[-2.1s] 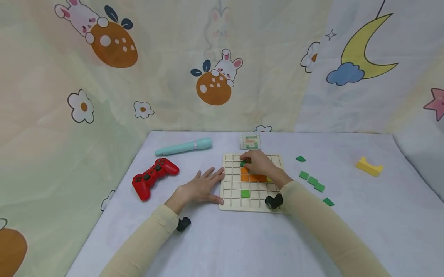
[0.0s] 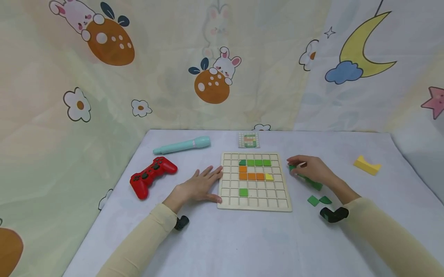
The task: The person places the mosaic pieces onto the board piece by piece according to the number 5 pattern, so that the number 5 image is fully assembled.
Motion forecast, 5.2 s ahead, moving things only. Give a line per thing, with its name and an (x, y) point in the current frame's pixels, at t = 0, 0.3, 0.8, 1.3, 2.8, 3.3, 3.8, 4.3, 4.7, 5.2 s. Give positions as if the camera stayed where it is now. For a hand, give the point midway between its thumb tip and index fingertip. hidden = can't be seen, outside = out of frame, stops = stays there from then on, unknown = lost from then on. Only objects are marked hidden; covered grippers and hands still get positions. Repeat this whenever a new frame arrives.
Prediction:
dark green quarter-circle tile: (291, 168) (283, 185) (275, 202) stops
dark green quarter-circle tile: (325, 200) (325, 200) (325, 200) (325, 200) (324, 201) (289, 197) (251, 199) (244, 199) stops
right hand: (292, 166) (282, 184) (273, 203) (270, 204) (326, 201) (290, 197) (251, 200) (242, 200) (242, 200) (249, 201)

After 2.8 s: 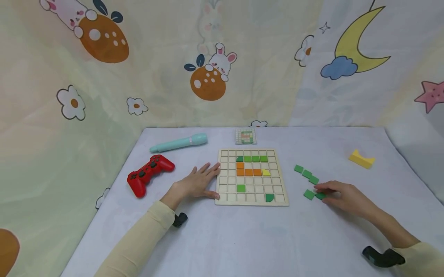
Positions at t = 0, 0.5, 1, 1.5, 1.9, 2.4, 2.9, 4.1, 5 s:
dark green quarter-circle tile: (321, 195) (286, 193) (248, 196) (241, 195) stops
green square tile: (298, 168) (298, 168) (298, 168) (298, 168) (298, 168) (298, 168) hidden (280, 176) (267, 180)
right hand: (322, 196) (287, 192) (249, 196) (240, 196) (239, 197) (246, 198) (288, 174) (281, 174) (269, 179)

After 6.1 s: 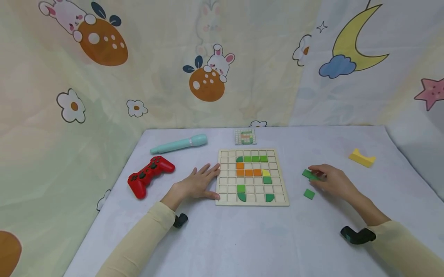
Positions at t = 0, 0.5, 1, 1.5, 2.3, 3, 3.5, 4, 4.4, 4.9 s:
green square tile: (314, 178) (310, 176) (272, 186) (268, 188) stops
green square tile: (307, 173) (307, 173) (307, 173) (307, 173) (307, 173) (306, 173) (290, 174) (259, 186) (251, 197) (250, 198)
right hand: (314, 176) (310, 175) (272, 186) (267, 189) (299, 170) (309, 171) (291, 172) (258, 185) (250, 198) (250, 199)

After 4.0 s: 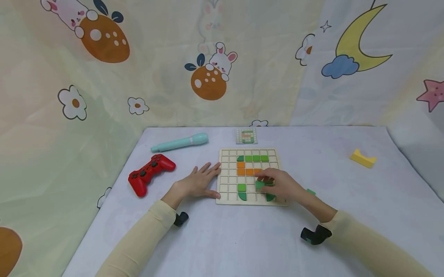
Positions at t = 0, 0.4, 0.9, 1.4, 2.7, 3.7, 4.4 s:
green square tile: (260, 185) (252, 197) stops
green square tile: (311, 192) (311, 192) (311, 192) (311, 192) (308, 193) (262, 196) (260, 197)
right hand: (259, 185) (251, 197) (251, 198) (254, 197) (310, 192) (261, 196) (259, 197)

